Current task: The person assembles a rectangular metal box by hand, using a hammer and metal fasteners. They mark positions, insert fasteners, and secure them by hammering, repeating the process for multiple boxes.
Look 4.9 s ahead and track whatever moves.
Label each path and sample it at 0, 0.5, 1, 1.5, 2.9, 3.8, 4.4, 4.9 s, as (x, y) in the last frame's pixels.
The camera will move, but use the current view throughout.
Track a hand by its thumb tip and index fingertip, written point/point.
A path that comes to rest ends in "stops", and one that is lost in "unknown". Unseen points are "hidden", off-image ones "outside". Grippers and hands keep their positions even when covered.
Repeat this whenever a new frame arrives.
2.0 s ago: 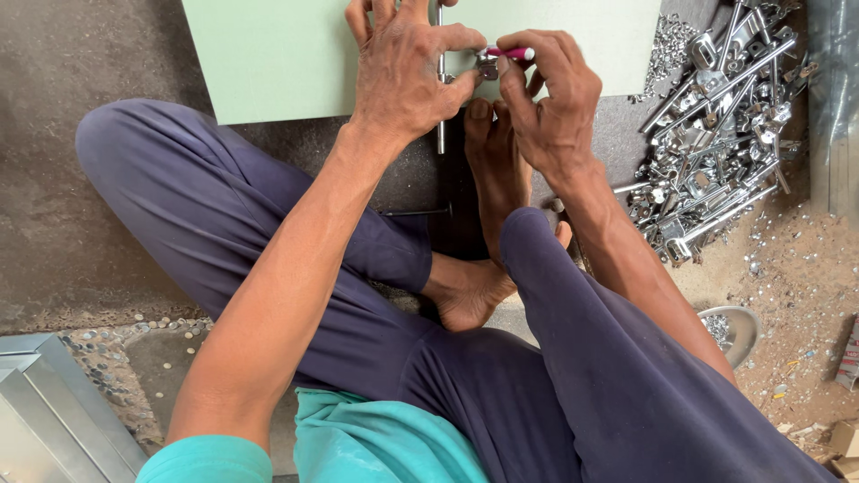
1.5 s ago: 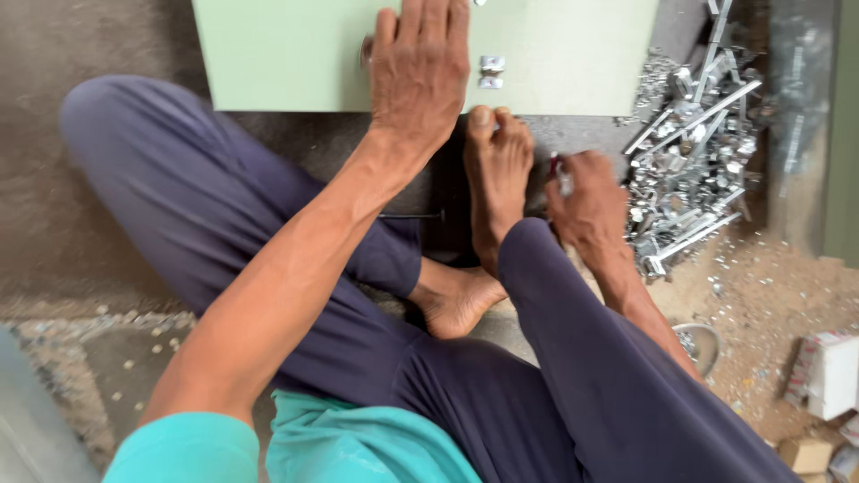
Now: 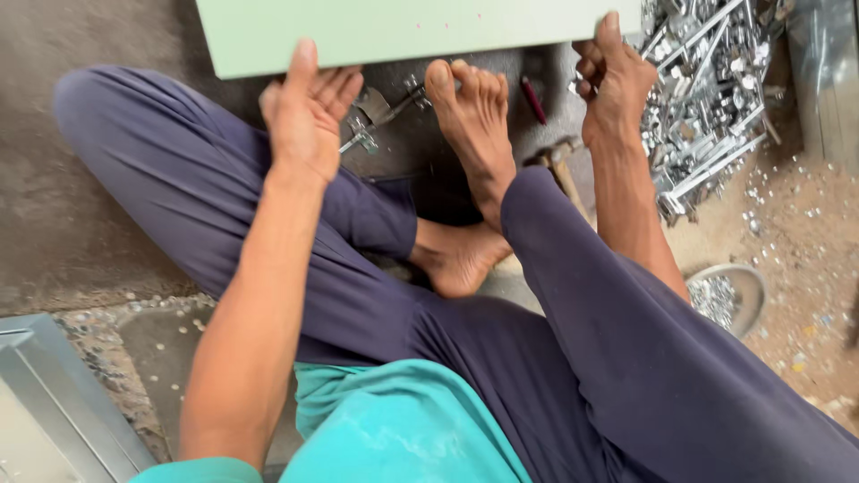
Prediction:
pale green metal box panel: (416, 27) (399, 34) stops
wooden-handled hammer: (568, 185) (568, 185) (569, 211) (567, 184) (530, 91) (681, 90) (707, 62) (820, 87)
long steel nail punch: (392, 178) (392, 192) (411, 147) (366, 84) (398, 27) (455, 17) (480, 23) (492, 17)
left hand: (306, 57)/(331, 56) (395, 179)/(385, 164) (422, 150)/(416, 145) (359, 77)/(362, 55) (417, 27)/(419, 22) (456, 32)/(456, 26) (476, 18)/(473, 17) (476, 7)/(460, 23)
right hand: (610, 25)/(596, 59) (569, 142)/(574, 143) (577, 254)/(593, 230) (453, 132)/(443, 100) (569, 177)/(562, 161) (603, 176)/(591, 167) (634, 168)/(620, 157) (653, 159)/(636, 151)

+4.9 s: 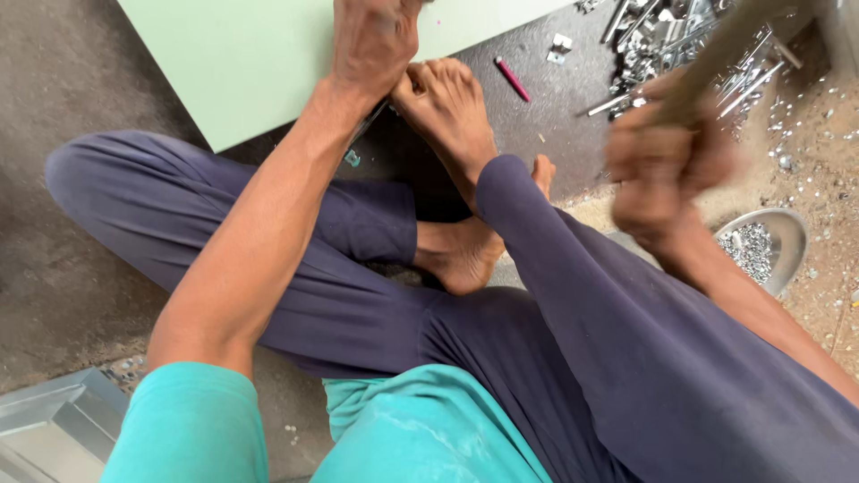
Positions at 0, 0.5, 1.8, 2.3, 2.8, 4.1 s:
wooden-handled hammer: (711, 67) (569, 56) outside (465, 21) outside (449, 7)
long steel nail punch: (428, 5) outside (84, 71) (152, 49) outside outside
left hand: outside/(415, 8) outside (116, 57)/(134, 60) (143, 28)/(140, 5) outside outside
right hand: (640, 116)/(623, 108) (595, 138)/(589, 132) outside (505, 98)/(510, 80) (485, 89)/(492, 90) (511, 96)/(511, 69)

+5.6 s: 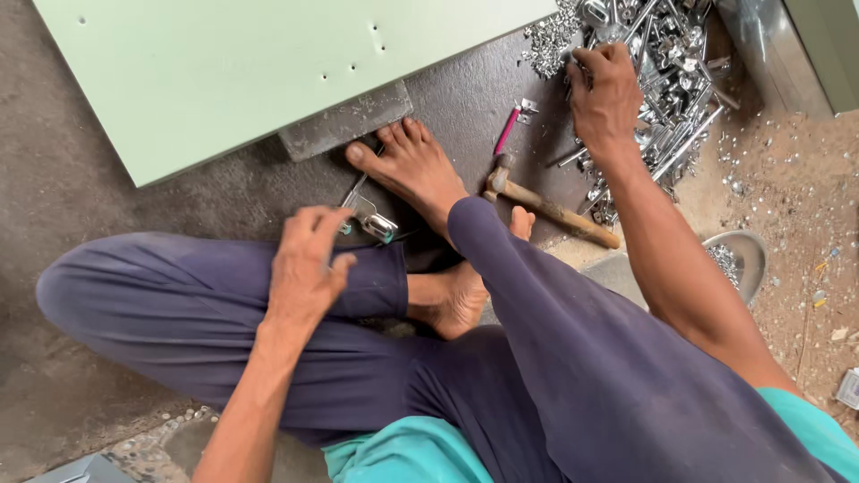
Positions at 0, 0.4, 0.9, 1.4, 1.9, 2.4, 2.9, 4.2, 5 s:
pale green metal box panel: (275, 56) (275, 56) (275, 56) (275, 56) (275, 56) (275, 56) (275, 56) outside outside
small chrome latch bracket: (345, 228) (283, 240) (391, 142) (405, 140) (401, 136) (405, 145) (365, 68) hidden hidden
rectangular steel anvil block: (346, 121) (346, 121) (346, 121) (346, 121) (346, 121) (346, 121) (346, 121) (346, 121) (381, 126)
left hand: (358, 256)/(349, 208) (284, 246)/(272, 210) (388, 161)/(384, 138) (395, 173)/(395, 149) (378, 164)/(380, 141) (375, 162)/(376, 139) (332, 62)/(333, 58) (353, 64)/(396, 27) (280, 25)/(317, 26)
right hand: (579, 72)/(582, 63) (545, 74)/(541, 61) (442, 148)/(445, 145) (406, 161)/(405, 148) (419, 133)/(412, 121) (404, 138)/(400, 125) (373, 58)/(377, 47) outside (370, 164)/(389, 76)

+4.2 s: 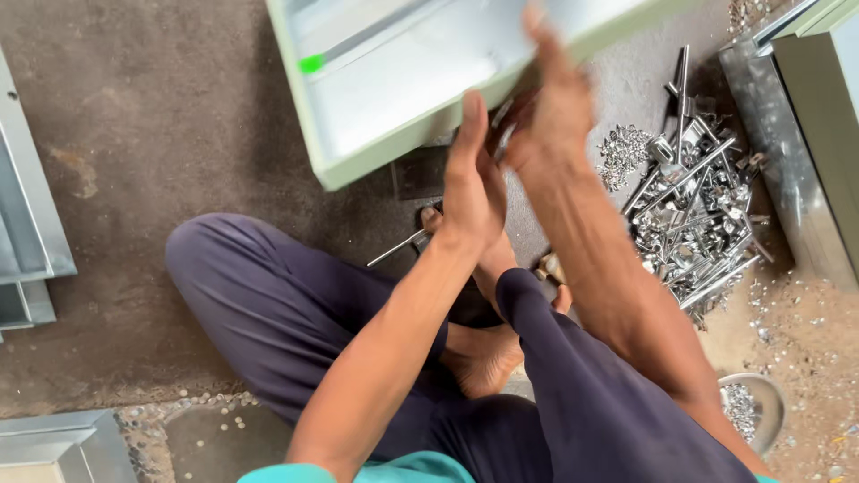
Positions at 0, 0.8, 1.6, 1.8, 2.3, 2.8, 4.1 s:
pale green metal box panel: (450, 54) (422, 58) (392, 114) (384, 119) (398, 130) (400, 132) (407, 111)
wooden-handled hammer: (552, 271) (552, 271) (552, 271) (552, 271) (552, 271) (555, 222) (506, 170)
rectangular steel anvil block: (424, 172) (465, 177) hidden hidden hidden hidden hidden
left hand: (474, 123)/(503, 109) (421, 85)/(441, 94) (432, 180)/(439, 177) (430, 177)/(431, 175) (429, 171)/(420, 162) (434, 169)/(417, 156) (439, 162)/(415, 137)
right hand: (544, 39)/(546, 52) (446, 204)/(479, 143) (542, 138)/(542, 143) (531, 132)/(534, 139) (462, 230)/(450, 212) (479, 252)/(475, 233) (453, 234)/(435, 215)

